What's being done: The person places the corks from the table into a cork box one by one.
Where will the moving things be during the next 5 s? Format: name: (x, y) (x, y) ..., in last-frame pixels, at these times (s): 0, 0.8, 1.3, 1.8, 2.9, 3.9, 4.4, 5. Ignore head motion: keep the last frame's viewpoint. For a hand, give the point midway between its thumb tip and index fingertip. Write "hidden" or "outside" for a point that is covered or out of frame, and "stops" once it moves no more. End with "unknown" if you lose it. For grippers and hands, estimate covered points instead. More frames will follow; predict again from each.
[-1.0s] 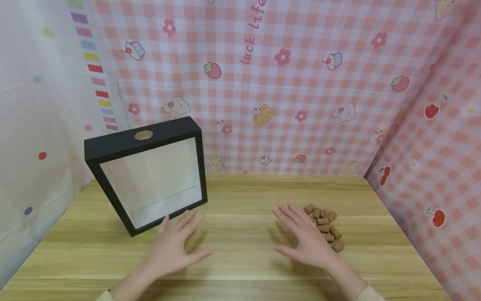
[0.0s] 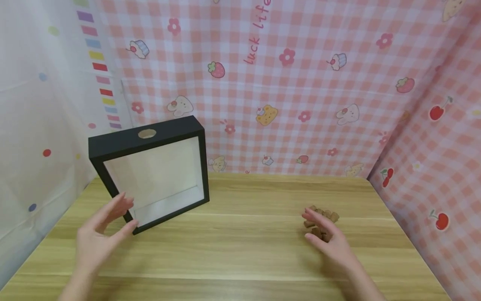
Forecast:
black cork box with clear front: (153, 174) (153, 174) (153, 174) (153, 174) (201, 181) (229, 186) (235, 187) (241, 187)
brown cork: (334, 217) (334, 217) (334, 217) (334, 217) (334, 217) (334, 217) (336, 220) (346, 211)
left hand: (134, 206) (93, 159) (107, 150) (110, 150) (159, 152) (187, 153) (194, 153) (200, 153)
right hand: (303, 217) (322, 207) (332, 208) (329, 209) (331, 210) (331, 213) (331, 214) (342, 205)

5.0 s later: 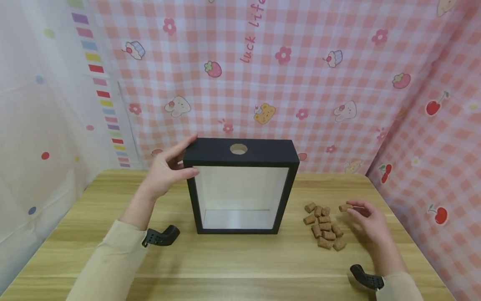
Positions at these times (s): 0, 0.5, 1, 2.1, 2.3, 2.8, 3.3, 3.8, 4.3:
brown cork: (345, 207) (335, 177) (313, 137) (246, 142) (245, 144) (223, 220) stops
right hand: (341, 202) (333, 173) (314, 136) (244, 140) (243, 142) (248, 141) (283, 145) (313, 167) (325, 192)

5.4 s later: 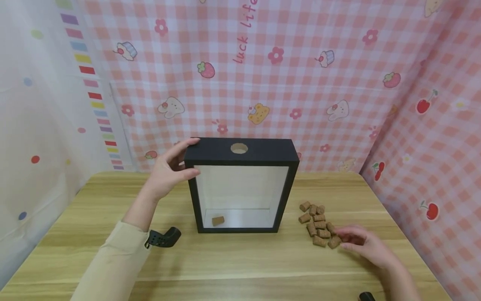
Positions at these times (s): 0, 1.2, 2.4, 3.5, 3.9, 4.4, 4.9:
brown cork: (334, 242) (336, 241) (331, 195) (290, 142) (260, 140) (243, 143) (238, 149)
right hand: (332, 234) (334, 235) (332, 192) (295, 142) (264, 139) (243, 141) (236, 145)

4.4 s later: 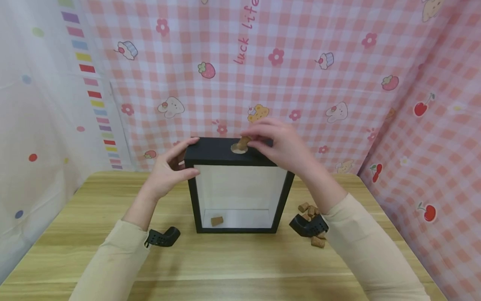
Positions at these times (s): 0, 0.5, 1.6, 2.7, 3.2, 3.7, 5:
brown cork: (243, 143) (239, 150) (213, 212) stops
right hand: (243, 141) (236, 145) (293, 153) (326, 208) (328, 221) (324, 225) (323, 222)

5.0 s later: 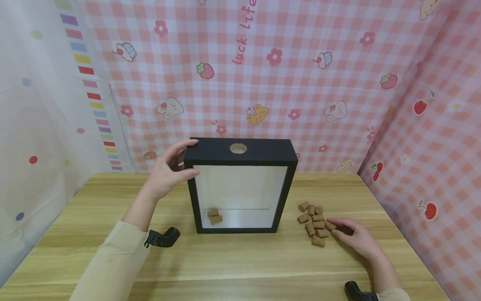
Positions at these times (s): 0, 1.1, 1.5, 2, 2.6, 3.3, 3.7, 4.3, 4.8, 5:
brown cork: (330, 226) (337, 202) (327, 178) (314, 151) (275, 142) (242, 143) (253, 211) stops
right hand: (324, 222) (333, 199) (327, 178) (314, 152) (276, 141) (241, 139) (240, 137) (278, 138) (306, 155) (314, 161)

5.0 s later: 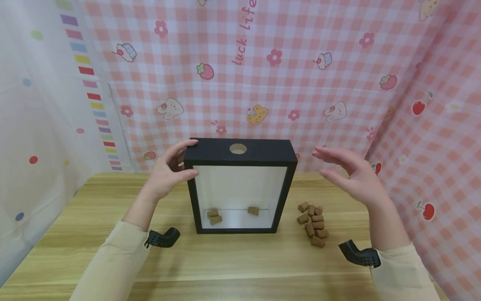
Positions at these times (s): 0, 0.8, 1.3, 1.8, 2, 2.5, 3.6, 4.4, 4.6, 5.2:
brown cork: (322, 233) (322, 233) (322, 233) (322, 233) (322, 233) (323, 233) (333, 217) (327, 175) (324, 163) (284, 146)
right hand: (314, 162) (323, 205) (321, 224) (319, 227) (318, 228) (318, 230) (330, 216) (328, 177) (326, 165) (287, 146)

